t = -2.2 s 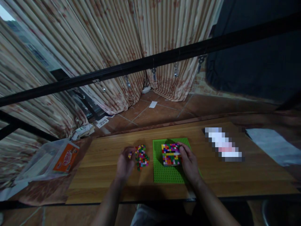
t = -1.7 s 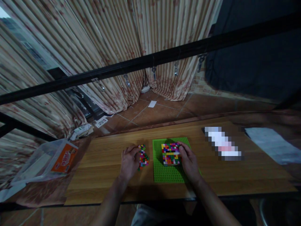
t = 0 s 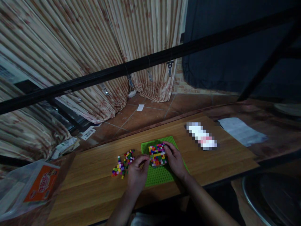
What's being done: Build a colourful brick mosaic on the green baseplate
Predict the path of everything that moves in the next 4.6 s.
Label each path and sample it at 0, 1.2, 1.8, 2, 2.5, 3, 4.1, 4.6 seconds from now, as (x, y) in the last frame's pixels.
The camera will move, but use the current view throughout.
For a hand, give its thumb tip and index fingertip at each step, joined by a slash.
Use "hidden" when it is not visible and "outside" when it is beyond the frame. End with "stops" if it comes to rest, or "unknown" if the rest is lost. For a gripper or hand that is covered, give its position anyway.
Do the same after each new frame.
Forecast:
left hand: (149, 160)/(151, 161) (152, 160)/(150, 157) (153, 161)/(150, 159) (153, 161)/(149, 159) (153, 154)/(150, 151) (153, 154)/(151, 147) (153, 157)/(150, 149) (138, 163)/(140, 158)
right hand: (165, 147)/(162, 143) (166, 147)/(162, 143) (166, 147)/(162, 144) (165, 147)/(162, 144) (166, 147)/(162, 143) (166, 147)/(163, 144) (161, 151)/(162, 143) (161, 152)/(163, 144)

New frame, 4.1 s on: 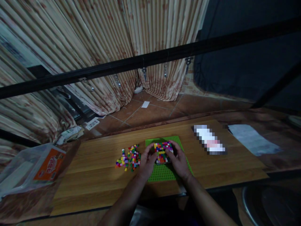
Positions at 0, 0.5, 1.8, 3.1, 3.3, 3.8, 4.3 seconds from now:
left hand: (158, 153)/(155, 145) (142, 158)/(144, 153) (127, 160)/(130, 158) (171, 154)/(173, 155) (172, 153)/(174, 154) (170, 153)/(172, 154) (170, 153)/(173, 156)
right hand: (167, 149)/(168, 141) (167, 150)/(168, 142) (166, 149)/(168, 142) (178, 144)/(174, 141) (174, 146)/(173, 142) (172, 150)/(172, 143) (172, 150)/(171, 143)

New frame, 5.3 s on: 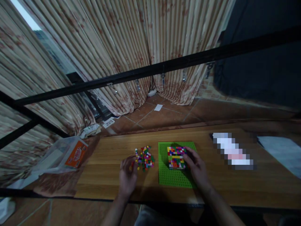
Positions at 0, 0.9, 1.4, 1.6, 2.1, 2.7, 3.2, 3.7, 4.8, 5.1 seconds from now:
small yellow brick: hidden hidden hidden hidden (162, 166) (184, 155) hidden hidden hidden hidden
left hand: (136, 162)/(138, 159) (134, 165)/(137, 160) (135, 162)/(137, 160) (136, 162)/(135, 158) (162, 166)/(162, 167) (184, 156)/(186, 156) (184, 159)/(187, 160) (185, 159)/(189, 161) (186, 160)/(189, 164) (186, 162)/(189, 164)
right hand: (184, 154)/(184, 148) (188, 154)/(185, 149) (188, 153)/(185, 148) (189, 152)/(185, 148) (190, 151)/(184, 148) (191, 151)/(184, 146) (192, 151)/(185, 147) (192, 151)/(185, 147) (187, 160)/(186, 147) (187, 160)/(186, 148)

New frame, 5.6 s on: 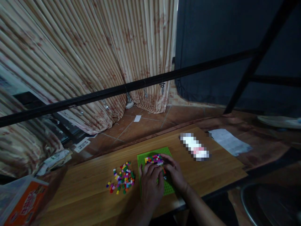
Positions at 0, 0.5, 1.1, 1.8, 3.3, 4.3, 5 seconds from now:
left hand: (161, 172)/(165, 169) (162, 177)/(163, 165) (161, 180)/(163, 166) (159, 180)/(160, 164) (153, 197)/(149, 175) (152, 196)/(148, 177) (127, 179)/(125, 177)
right hand: (164, 166)/(161, 156) (163, 160)/(160, 156) (159, 162)/(159, 154) (165, 157)/(160, 155) (160, 162)/(159, 155) (161, 164)/(161, 157) (162, 164)/(163, 159)

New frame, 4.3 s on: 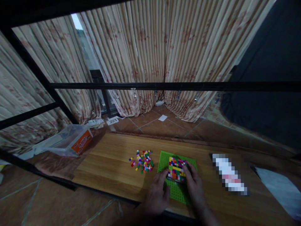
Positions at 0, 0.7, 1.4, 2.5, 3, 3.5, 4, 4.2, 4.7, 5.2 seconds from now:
small magenta brick: hidden hidden (144, 158) (151, 179) (147, 176) hidden hidden hidden hidden hidden
left hand: (167, 189)/(168, 171) (147, 162)/(146, 160) (147, 157)/(148, 158) (151, 178)/(150, 182) (147, 176)/(146, 179) (137, 171)/(139, 168) (138, 167)/(140, 164) (136, 164)/(139, 163) (142, 159)/(144, 156) (143, 163)/(145, 165)
right hand: (185, 167)/(185, 162) (185, 168)/(186, 164) (185, 168)/(185, 164) (151, 180)/(148, 183) (147, 176)/(145, 178) (150, 172)/(147, 173) (147, 162)/(145, 161) (142, 162)/(141, 160) (147, 159)/(145, 159) (148, 162)/(145, 162)

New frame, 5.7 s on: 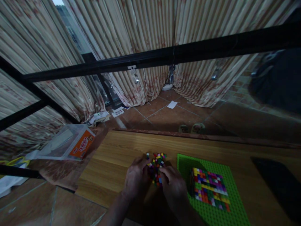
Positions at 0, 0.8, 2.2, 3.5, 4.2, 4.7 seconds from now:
small yellow brick: hidden hidden (153, 175) hidden hidden (160, 170)
left hand: (145, 166)/(152, 163) (153, 174)/(157, 173) (155, 178)/(156, 175) (156, 158)/(160, 158) (157, 158)/(160, 159) (158, 170)/(162, 172)
right hand: (163, 171)/(158, 171) (159, 171)/(154, 168) (157, 175)/(152, 173) (168, 176)/(162, 175) (169, 176)/(162, 174) (165, 172)/(158, 166)

